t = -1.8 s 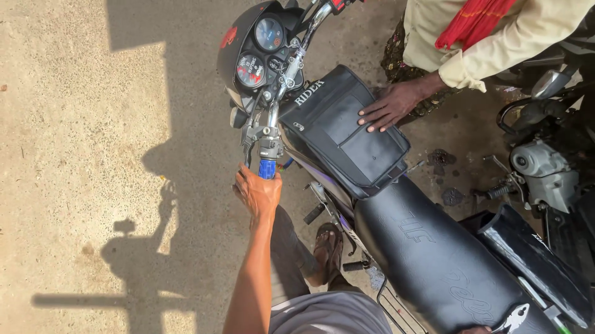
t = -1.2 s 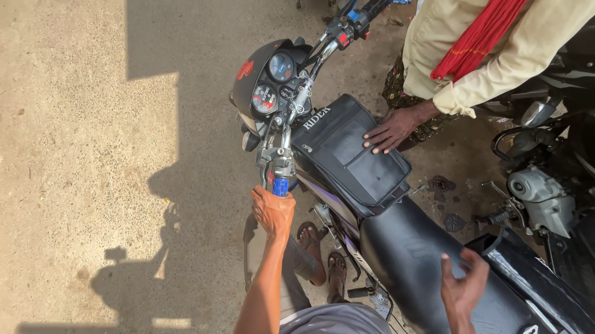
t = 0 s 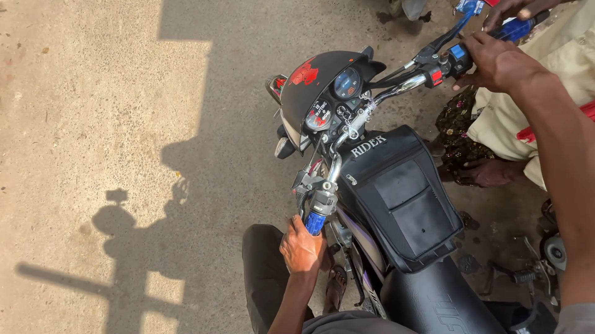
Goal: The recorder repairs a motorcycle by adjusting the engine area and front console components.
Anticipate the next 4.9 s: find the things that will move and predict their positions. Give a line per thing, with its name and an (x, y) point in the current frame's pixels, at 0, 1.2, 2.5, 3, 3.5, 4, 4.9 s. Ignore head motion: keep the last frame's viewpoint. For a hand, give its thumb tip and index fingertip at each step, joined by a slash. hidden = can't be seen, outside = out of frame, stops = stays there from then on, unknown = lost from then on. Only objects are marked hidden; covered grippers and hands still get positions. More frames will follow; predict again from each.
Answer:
small console bulb with wired socket: hidden hidden (337, 135) (336, 133) (337, 132) (323, 138) (350, 131)
left hand: (315, 225)/(297, 217) (319, 225)/(292, 211) (329, 131)/(337, 124) (337, 126)/(339, 131) (331, 126)/(330, 126) (323, 136)/(322, 135) (355, 127)/(352, 135)
right hand: (457, 86)/(460, 41) (322, 136)/(324, 146) (338, 137)/(340, 134) (346, 137)/(345, 136) (346, 136)/(343, 134) (324, 144)/(329, 136) (352, 130)/(345, 139)

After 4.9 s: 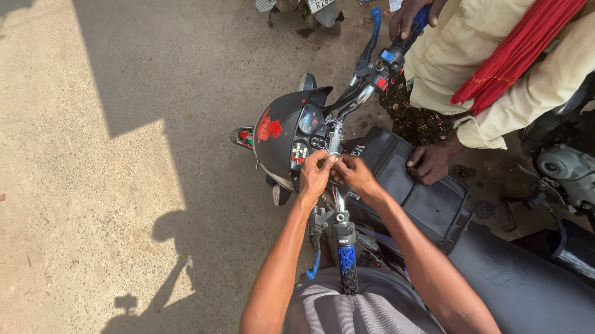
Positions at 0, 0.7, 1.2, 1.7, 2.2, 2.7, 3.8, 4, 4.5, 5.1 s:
left hand: (336, 156)/(336, 163) (333, 157)/(334, 165) (319, 149)/(321, 161) (326, 160)/(325, 167) (313, 153)/(313, 162) (312, 156)/(310, 165) (319, 148)/(323, 159) (319, 150)/(323, 160) (318, 156)/(318, 158) (328, 168)/(324, 163)
right hand: (334, 159)/(331, 168) (334, 161)/(333, 173) (324, 161)/(326, 172) (327, 162)/(327, 173) (318, 163)/(325, 175) (319, 170)/(325, 172) (325, 158)/(326, 169) (326, 162)/(325, 172) (326, 167)/(331, 180) (332, 165)/(334, 170)

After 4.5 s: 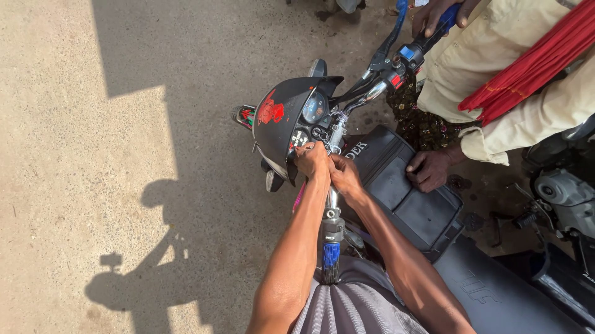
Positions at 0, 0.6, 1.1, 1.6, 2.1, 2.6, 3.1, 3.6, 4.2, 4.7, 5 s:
left hand: (318, 146)/(318, 149) (327, 160)/(323, 154) (329, 167)/(326, 160) (327, 157)/(327, 162) (330, 149)/(330, 157) (316, 142)/(317, 149) (327, 154)/(328, 158) (320, 157)/(323, 160) (318, 156)/(319, 157) (319, 147)/(314, 156) (317, 149)/(318, 158)
right hand: (325, 159)/(328, 173) (332, 157)/(332, 163) (329, 153)/(331, 154) (331, 161)/(332, 162) (329, 159)/(331, 166) (330, 169)/(331, 172) (330, 161)/(329, 167) (332, 159)/(331, 158) (323, 162)/(323, 170) stops

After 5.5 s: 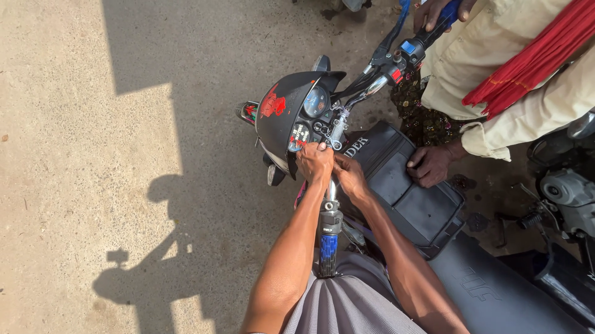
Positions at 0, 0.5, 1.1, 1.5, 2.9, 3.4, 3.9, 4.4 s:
metal pliers with dark handles: hidden hidden hidden hidden outside outside (368, 186) (339, 166)
right hand: (329, 162)/(325, 163) (333, 166)/(332, 164) (332, 170)/(333, 165) (335, 147)/(333, 145) outside outside (368, 192)/(363, 207) (340, 178)/(336, 182)

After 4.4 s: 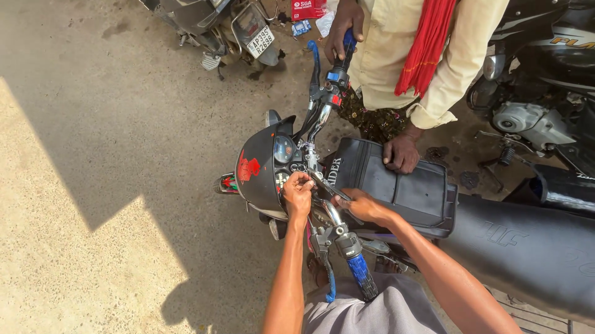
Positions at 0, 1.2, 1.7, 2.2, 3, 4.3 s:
left hand: (313, 182)/(311, 179) (316, 185)/(313, 186) (310, 186)/(315, 189) (311, 183)/(318, 193) stops
right hand: (336, 198)/(334, 203) (333, 198)/(334, 201) (339, 207)/(332, 191) (331, 200)/(338, 189) (332, 198)/(332, 211) (329, 199)/(334, 208)

